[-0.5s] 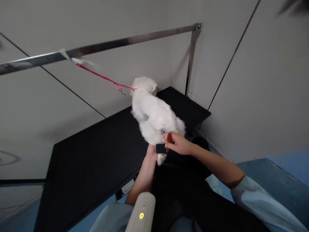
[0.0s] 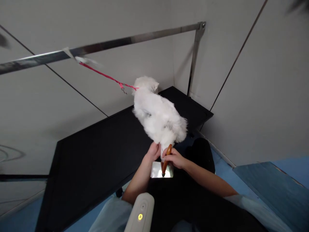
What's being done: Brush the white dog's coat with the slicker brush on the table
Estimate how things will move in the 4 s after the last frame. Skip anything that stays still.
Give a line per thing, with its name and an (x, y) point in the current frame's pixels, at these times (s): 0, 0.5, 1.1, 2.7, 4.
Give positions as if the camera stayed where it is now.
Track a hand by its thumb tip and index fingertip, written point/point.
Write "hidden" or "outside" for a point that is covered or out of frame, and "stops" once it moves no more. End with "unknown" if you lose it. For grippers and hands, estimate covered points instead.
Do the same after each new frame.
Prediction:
slicker brush with wooden handle: (164, 166) (166, 168) (165, 145) (168, 146) (169, 142)
left hand: (161, 137)/(166, 137) (167, 151)/(163, 151) (167, 154)/(165, 149) unknown
right hand: (160, 161)/(162, 158) (168, 175)/(169, 168) (168, 145)/(168, 144) (170, 148)/(171, 146) (174, 142)/(173, 142)

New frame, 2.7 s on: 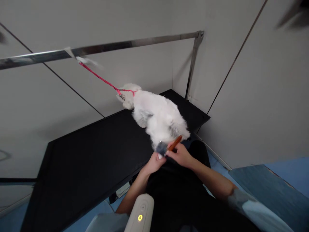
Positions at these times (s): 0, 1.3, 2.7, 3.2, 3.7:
slicker brush with wooden handle: (167, 148) (168, 143) (169, 131) (166, 134) (171, 135)
right hand: (169, 149)/(169, 147) (172, 143)/(171, 143) (172, 134)/(171, 133) (171, 133)/(170, 131) (174, 133)/(173, 131)

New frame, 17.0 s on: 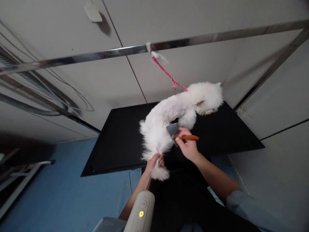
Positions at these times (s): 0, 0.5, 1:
slicker brush with wooden handle: (179, 135) (175, 141) (176, 141)

